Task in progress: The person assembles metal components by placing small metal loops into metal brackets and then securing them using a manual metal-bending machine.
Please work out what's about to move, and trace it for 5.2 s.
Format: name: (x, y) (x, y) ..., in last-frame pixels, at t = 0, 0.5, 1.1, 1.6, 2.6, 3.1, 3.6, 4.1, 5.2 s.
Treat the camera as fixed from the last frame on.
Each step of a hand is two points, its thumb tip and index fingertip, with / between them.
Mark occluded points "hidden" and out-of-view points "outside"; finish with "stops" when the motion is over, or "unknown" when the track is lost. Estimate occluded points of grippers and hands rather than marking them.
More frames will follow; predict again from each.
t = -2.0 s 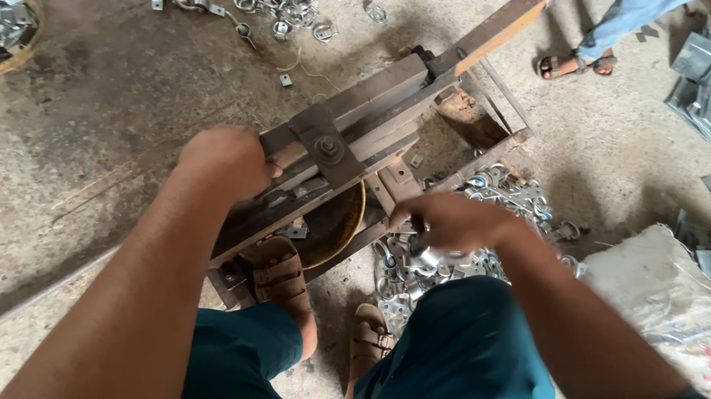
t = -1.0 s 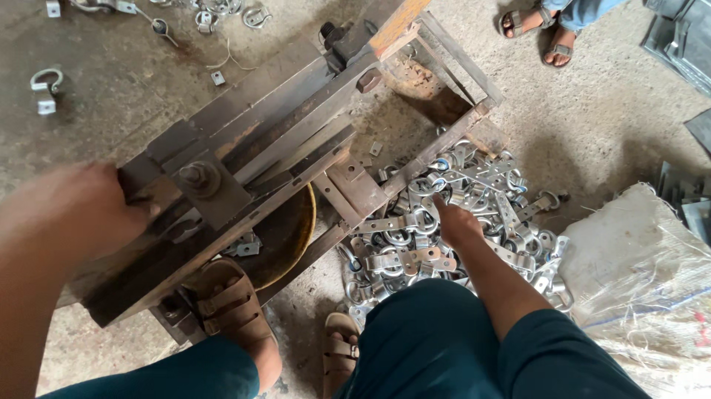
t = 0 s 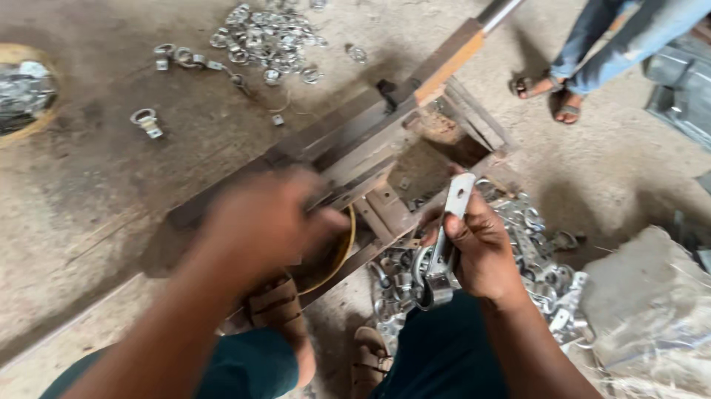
metal bracket with ring: (442, 249) (406, 231) (433, 214) (403, 224) (363, 208) (352, 219) (358, 215) (356, 213) (378, 189)
left hand: (332, 228)/(305, 192) (319, 177)/(364, 197) (420, 253)/(412, 227) (307, 156)/(293, 136) (288, 164)/(266, 156) (290, 165)/(267, 159) (288, 163)/(265, 161) (287, 156)/(266, 163) (312, 175)/(265, 143)
right hand: (446, 216)/(445, 178) (402, 266)/(417, 201) (452, 205)/(423, 183) (396, 238)/(409, 213) (348, 228)/(365, 202) (339, 232)/(355, 206) (340, 235)/(355, 202) (345, 232)/(358, 205) (369, 207)/(379, 197)

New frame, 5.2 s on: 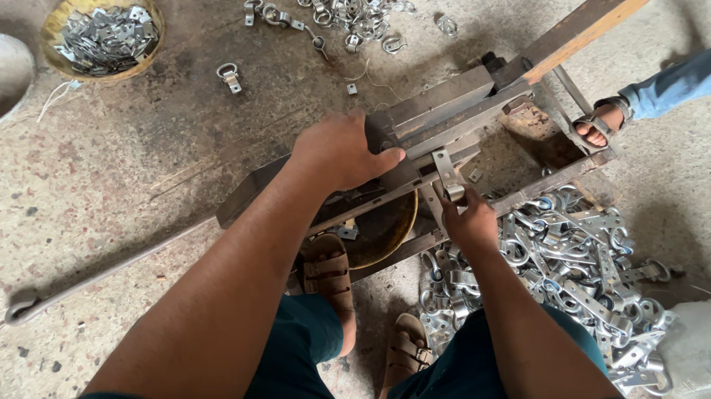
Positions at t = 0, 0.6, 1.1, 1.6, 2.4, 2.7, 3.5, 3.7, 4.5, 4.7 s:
metal bracket with ring: (449, 181) (417, 192) (414, 192) (415, 191) (347, 28) (334, 31) (301, 39) stops
metal bracket with ring: hidden hidden hidden hidden hidden hidden (470, 256) (493, 255) (467, 192) (446, 186)
left hand: (401, 158)/(355, 115) (398, 158)/(353, 112) (398, 159)/(351, 113) (396, 161)/(355, 128) (392, 158)/(349, 131) (388, 156)/(348, 111) (381, 152)/(346, 112) (383, 148)/(345, 110) (399, 157)/(358, 109) (403, 155)/(361, 109)
right hand: (442, 199)/(455, 191) (404, 198)/(422, 178) (402, 203)/(430, 168) (408, 201)/(432, 169) (503, 78)/(546, 31) (514, 225)/(515, 212) (481, 279)/(479, 238) (494, 270)/(505, 259) (458, 207)/(481, 194) (440, 206)/(459, 186)

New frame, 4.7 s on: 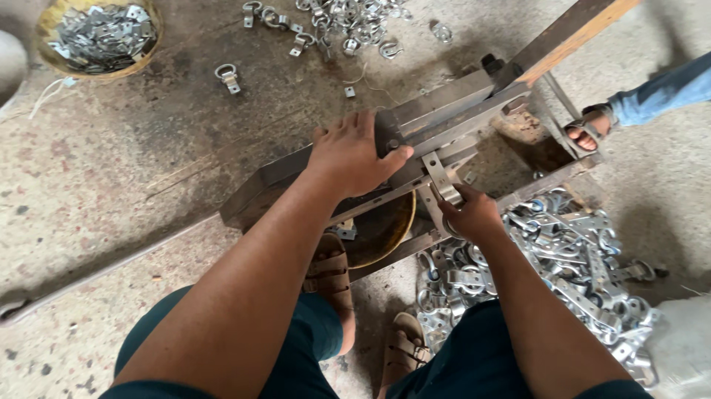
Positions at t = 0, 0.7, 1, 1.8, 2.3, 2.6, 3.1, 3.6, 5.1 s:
metal bracket with ring: (444, 186) (417, 200) (417, 198) (440, 183) (414, 193) (411, 193) (412, 194) (470, 232) (248, 23)
left hand: (407, 153)/(367, 110) (409, 151)/(370, 108) (411, 152)/(369, 107) (408, 152)/(368, 109) (407, 153)/(366, 112) (406, 153)/(366, 110) (408, 153)/(367, 109) (410, 152)/(372, 106) (388, 150)/(354, 110)
right hand: (439, 205)/(457, 187) (418, 214)/(429, 192) (420, 212)/(431, 190) (438, 197)/(457, 184) (410, 197)/(439, 167) (408, 198)/(435, 167) (406, 197)/(433, 168) (468, 240)/(460, 207) (502, 245)/(499, 218)

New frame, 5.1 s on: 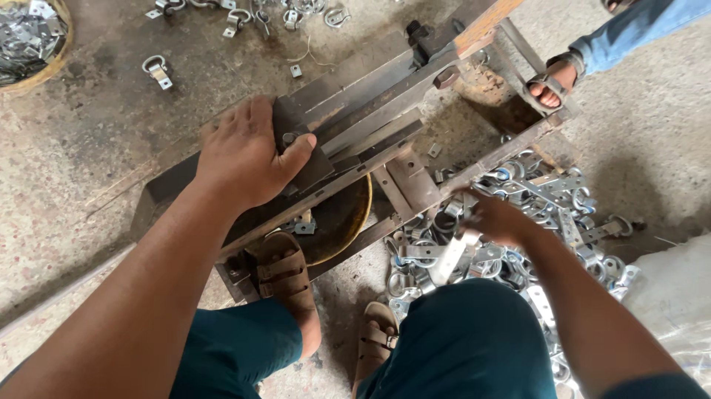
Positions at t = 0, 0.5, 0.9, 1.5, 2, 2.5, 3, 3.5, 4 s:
metal bracket with ring: (453, 253) (545, 203) (422, 168) (390, 175) (392, 177) (395, 175) (407, 160) (385, 165) (378, 169)
left hand: (307, 143)/(266, 99) (309, 139)/(264, 93) (320, 139)/(273, 92) stops
right hand: (465, 221)/(460, 191) (515, 207)/(518, 202) (407, 192)/(418, 157) (368, 194)/(377, 164) (366, 199)/(381, 169) (373, 197)/(383, 169) (386, 184)/(401, 163) (354, 182)/(376, 148) (349, 185)/(369, 154)

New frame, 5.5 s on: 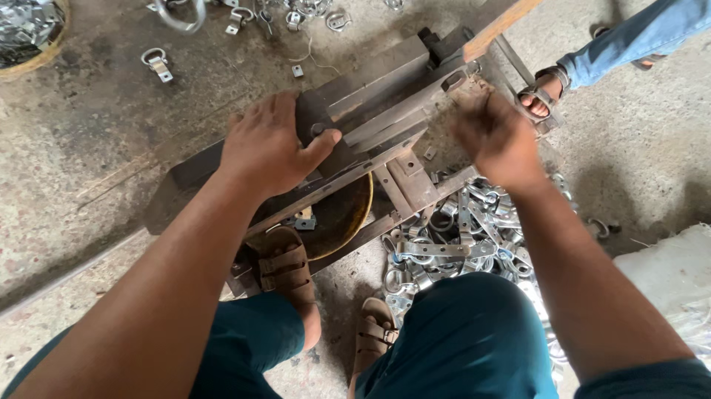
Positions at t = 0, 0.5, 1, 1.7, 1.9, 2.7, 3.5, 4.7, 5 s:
metal bracket with ring: (180, 13) outside outside outside outside hidden hidden hidden hidden
metal bracket with ring: hidden hidden (594, 206) (433, 199) (436, 169) (379, 179) (377, 182) (380, 181) (385, 179)
left hand: (331, 139)/(290, 94) (320, 137)/(283, 99) (329, 139)/(286, 96) (338, 137)/(294, 88) (343, 135)/(295, 84) stops
right hand: (458, 125)/(464, 119) (450, 253)/(435, 229) (630, 204)/(634, 206) (421, 195)/(420, 196) (421, 188)/(429, 177) (378, 198)/(379, 167) (369, 204)/(373, 174) (374, 204)/(382, 171) (380, 201)/(386, 170)

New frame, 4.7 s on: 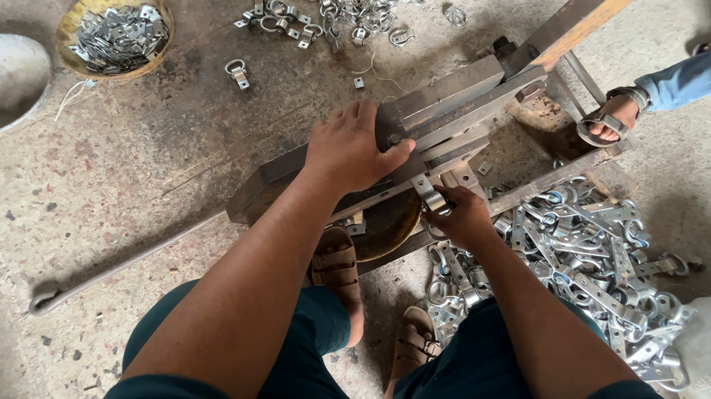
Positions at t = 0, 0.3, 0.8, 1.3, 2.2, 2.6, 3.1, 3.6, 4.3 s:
metal bracket with ring: (430, 196) (435, 195) (449, 181) (425, 185) (420, 187) (431, 180) (476, 175) (302, 79) (302, 79)
metal bracket with ring: hidden hidden hidden hidden hidden hidden hidden (550, 246) (547, 280)
left hand: (409, 146)/(369, 102) (407, 145)/(366, 99) (406, 146)/(365, 99) (404, 146)/(363, 100) stops
right hand: (424, 217)/(435, 187) (430, 215)/(438, 186) (439, 205)/(457, 181) (412, 198)/(441, 156) (407, 198)/(429, 162) (421, 193)/(440, 158) (487, 204)/(461, 159) (548, 240)/(563, 223) (586, 281)/(578, 248)

